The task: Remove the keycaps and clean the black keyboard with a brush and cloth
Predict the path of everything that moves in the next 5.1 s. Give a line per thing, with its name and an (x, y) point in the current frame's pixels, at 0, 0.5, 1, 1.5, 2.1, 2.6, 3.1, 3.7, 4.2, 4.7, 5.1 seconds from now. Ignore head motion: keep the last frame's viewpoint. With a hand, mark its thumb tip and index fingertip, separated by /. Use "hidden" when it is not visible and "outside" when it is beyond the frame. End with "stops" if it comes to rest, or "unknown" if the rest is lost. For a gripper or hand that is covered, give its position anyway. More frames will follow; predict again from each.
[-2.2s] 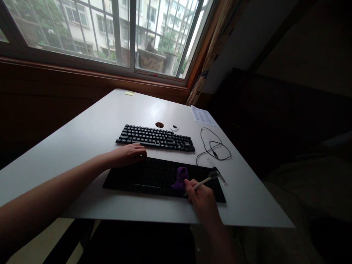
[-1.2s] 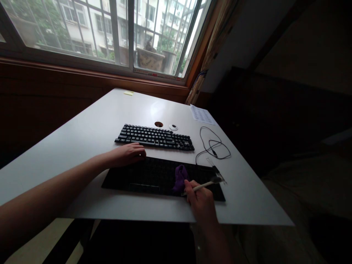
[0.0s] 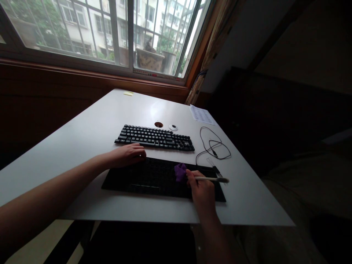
purple cloth: (180, 172) (186, 174) (181, 172) (181, 172) (176, 172) (174, 173) (174, 171) (172, 172) (173, 172) (172, 171) (171, 174)
white toothbrush with dark bristles: (206, 178) (221, 177) (205, 180) (205, 173) (191, 163) (181, 158) (184, 157) (178, 162) (181, 160) (182, 158) (174, 159)
right hand: (188, 172)/(187, 181) (203, 170)/(201, 177) (186, 174)/(185, 178) (187, 169)/(186, 174) (175, 162)/(176, 168) (170, 160)/(174, 169) (174, 158)/(176, 166) (170, 159)/(173, 167) (172, 159)/(174, 166) (172, 158)/(174, 166) (169, 158)/(171, 166)

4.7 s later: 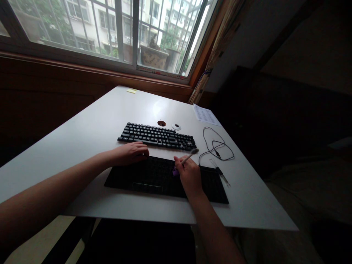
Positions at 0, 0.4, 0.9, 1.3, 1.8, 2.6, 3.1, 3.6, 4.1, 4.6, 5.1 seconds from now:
purple cloth: (175, 171) (174, 174) (175, 174) (176, 173) (172, 172) (172, 172) (171, 171) (176, 172) (179, 171) (189, 174) (199, 177)
white toothbrush with dark bristles: (186, 158) (177, 159) (179, 158) (189, 159) (187, 165) (183, 160) (184, 162) (186, 159) (189, 159) (202, 158) (227, 171)
right hand: (176, 158)/(177, 166) (172, 158)/(174, 166) (173, 158)/(174, 166) (177, 158)/(178, 168) (171, 162)/(174, 171) (171, 159)/(174, 169) (171, 161)/(174, 170) (176, 158)/(178, 168) (179, 158)/(180, 169) (192, 158)/(191, 169) (210, 167)/(207, 177)

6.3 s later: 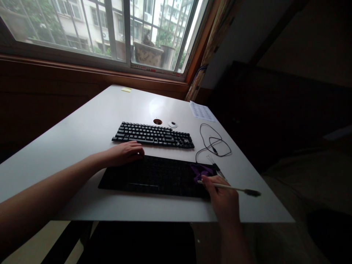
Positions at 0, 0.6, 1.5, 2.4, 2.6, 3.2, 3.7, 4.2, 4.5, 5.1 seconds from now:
white toothbrush with dark bristles: (228, 187) (232, 183) (227, 188) (214, 189) (216, 188) (220, 192) (215, 195) (214, 193) (209, 188) (217, 201)
right hand: (204, 178)/(202, 184) (211, 179)/(210, 189) (202, 181)/(202, 190) (193, 185)/(193, 194) (197, 186)/(197, 200) (198, 189)/(198, 202) (192, 189)/(195, 202) (192, 187)/(193, 197) (191, 186)/(192, 199) (197, 192)/(189, 196)

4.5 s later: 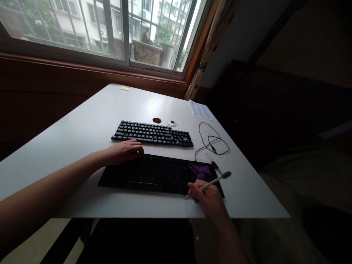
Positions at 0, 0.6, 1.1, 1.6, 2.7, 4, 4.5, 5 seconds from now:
white toothbrush with dark bristles: (208, 185) (215, 197) (215, 191) (213, 190) (214, 189) (193, 192) (189, 192) (194, 191)
right hand: (190, 183)/(191, 196) (196, 189)/(188, 193) (196, 185)/(193, 195) (194, 186)/(192, 195) (203, 187)/(203, 197) (191, 193)/(189, 196) (190, 193)/(188, 195) (193, 194)/(191, 198)

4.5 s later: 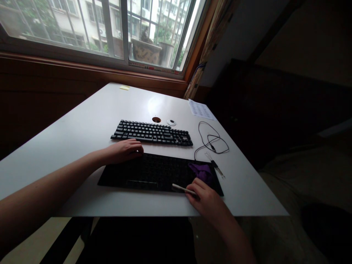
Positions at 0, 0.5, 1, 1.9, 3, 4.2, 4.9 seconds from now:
white toothbrush with dark bristles: (188, 191) (193, 190) (202, 192) (210, 205) (227, 179) (217, 179) (208, 173)
right hand: (189, 192)/(187, 194) (192, 193)/(191, 196) (195, 194)/(195, 200) (198, 197)/(198, 208) (213, 178)/(209, 180) (206, 179)/(202, 183) (200, 176)/(196, 180)

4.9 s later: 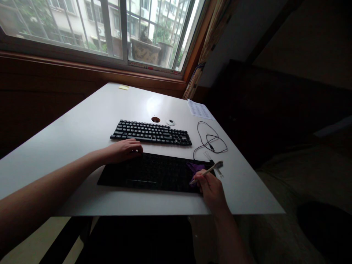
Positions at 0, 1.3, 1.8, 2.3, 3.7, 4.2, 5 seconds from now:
right hand: (199, 175)/(195, 179) (197, 175)/(195, 187) (195, 175)/(195, 189) (192, 175)/(194, 192) (191, 175)/(194, 192) (190, 174)/(195, 189) (189, 173)/(194, 185)

